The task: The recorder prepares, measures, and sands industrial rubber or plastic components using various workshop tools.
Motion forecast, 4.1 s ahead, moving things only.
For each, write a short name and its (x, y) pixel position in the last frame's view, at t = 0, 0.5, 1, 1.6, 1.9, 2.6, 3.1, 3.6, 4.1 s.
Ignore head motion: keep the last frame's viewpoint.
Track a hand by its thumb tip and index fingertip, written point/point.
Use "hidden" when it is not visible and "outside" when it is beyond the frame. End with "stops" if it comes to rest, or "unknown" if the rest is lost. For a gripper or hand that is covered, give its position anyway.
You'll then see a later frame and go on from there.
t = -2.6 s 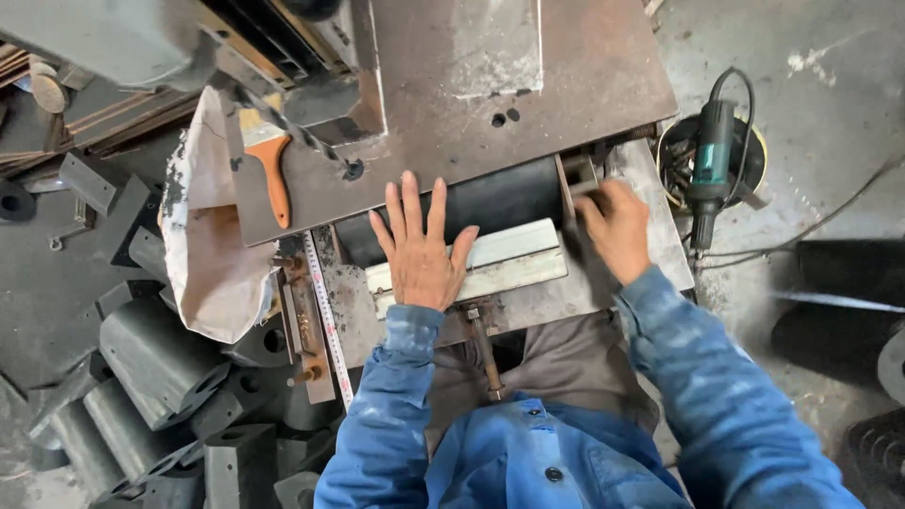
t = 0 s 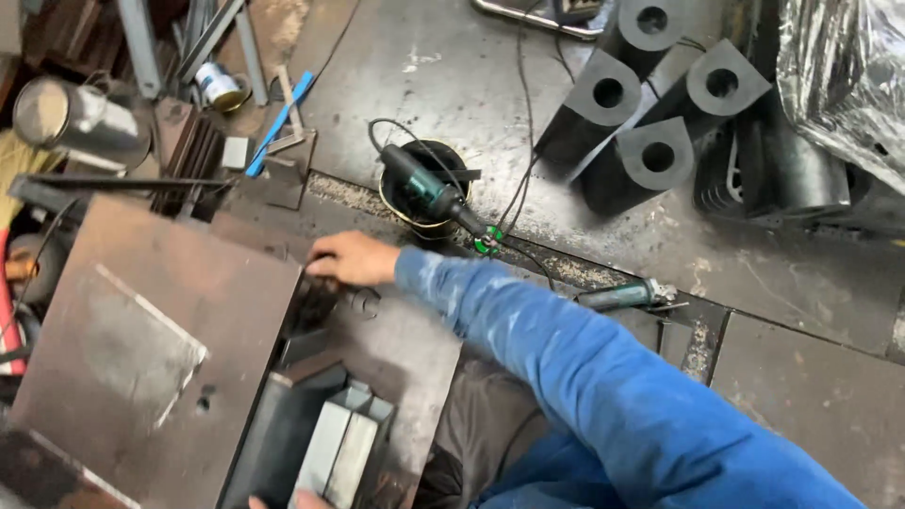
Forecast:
dark steel open-ended wrench: (334, 284) (340, 261) (333, 261) (324, 260) (330, 270) (383, 274) (309, 298) (212, 250) hidden
short dark clamp bolt: (314, 304) (314, 304) (314, 304) (314, 304) (314, 304) (314, 304) (262, 325) hidden hidden
right hand: (307, 270)/(309, 265) (326, 251)/(326, 246) (306, 285)/(310, 281) (292, 244)/(301, 247) (330, 256)/(311, 249) (408, 275)/(414, 265) (315, 287)/(328, 279) (163, 212)/(182, 211) (291, 155)/(293, 155)

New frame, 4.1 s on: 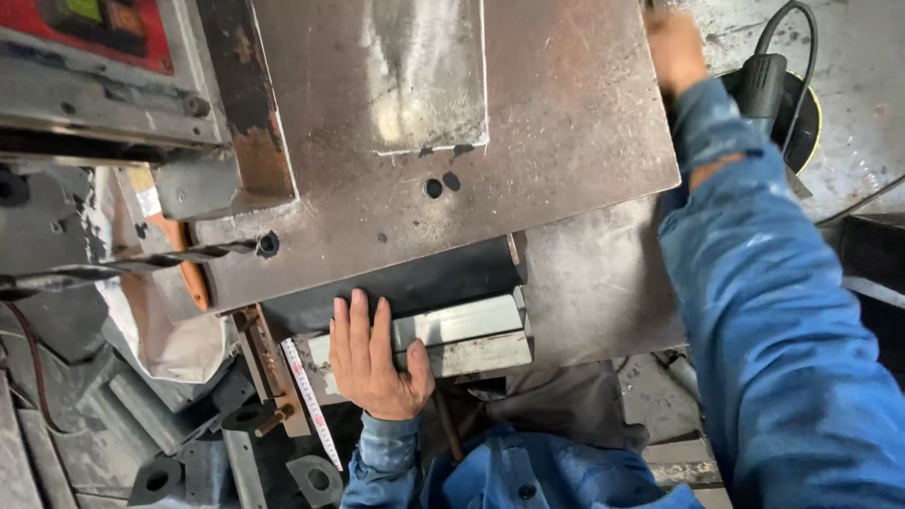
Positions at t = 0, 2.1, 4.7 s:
long rusty clamp bolt: (448, 427) (448, 427) (467, 392)
left hand: (413, 338)/(382, 303) (375, 434)/(396, 410) (479, 440)/(499, 433)

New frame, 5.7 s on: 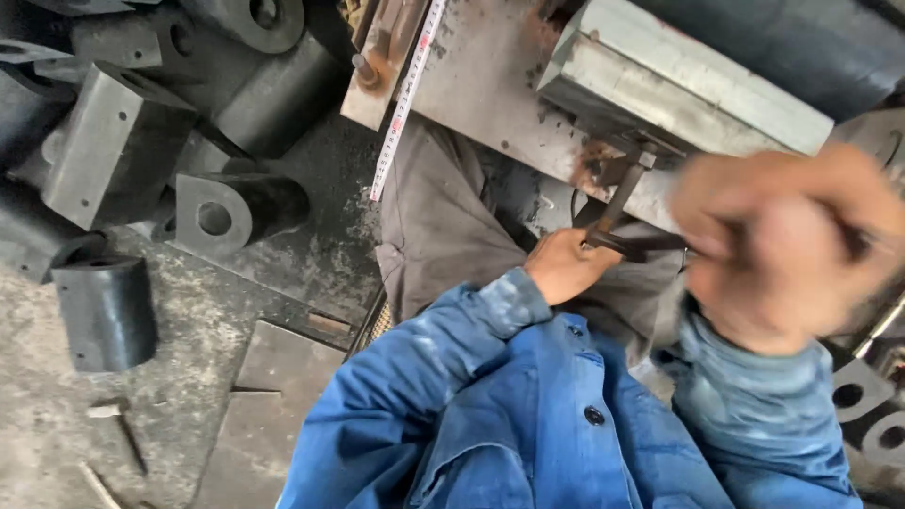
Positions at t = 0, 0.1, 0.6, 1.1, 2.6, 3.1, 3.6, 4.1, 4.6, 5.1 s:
dark steel open-ended wrench: (676, 243) (660, 212) (494, 182) (668, 289) hidden (647, 276) (715, 292) (693, 297) (674, 301) (883, 203)
long rusty clamp bolt: (619, 198) (609, 203) (618, 176) (625, 201) (646, 182) (613, 202) (626, 194) (653, 199) (641, 200) (682, 196)
left hand: (612, 252)/(610, 249) (599, 254)/(602, 243) (533, 204)/(575, 207) (561, 213)/(604, 217) (544, 206)/(600, 222) (557, 208)/(605, 224) (553, 202)/(614, 223) (543, 206)/(605, 232) (542, 206)/(597, 233) (524, 193)/(570, 213)
right hand: (773, 212)/(749, 195) (691, 159)/(667, 167) (427, 176)/(443, 165) (741, 327)/(742, 314) (533, 249)/(539, 227) (721, 293)/(723, 273) (899, 358)/(887, 355) (516, 284)/(522, 265) (763, 385)/(757, 372) (887, 211)/(876, 218)

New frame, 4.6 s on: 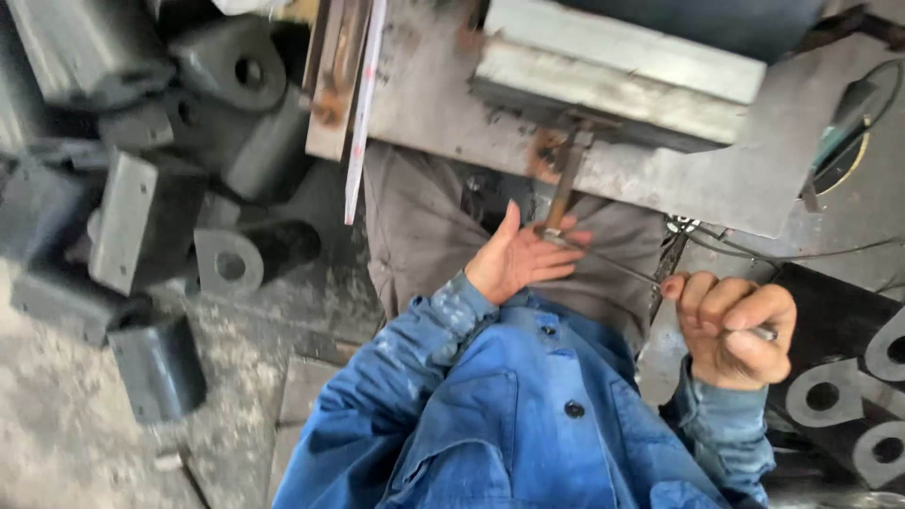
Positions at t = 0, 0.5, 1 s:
dark steel open-ended wrench: (643, 279) (847, 145) (745, 130)
long rusty clamp bolt: (566, 185) (601, 176) (601, 176)
left hand: (508, 201)/(573, 218) (491, 191)/(544, 202) (449, 63)/(459, 47)
right hand: (746, 354)/(739, 341) (854, 152)/(846, 161) (785, 130)/(793, 122)

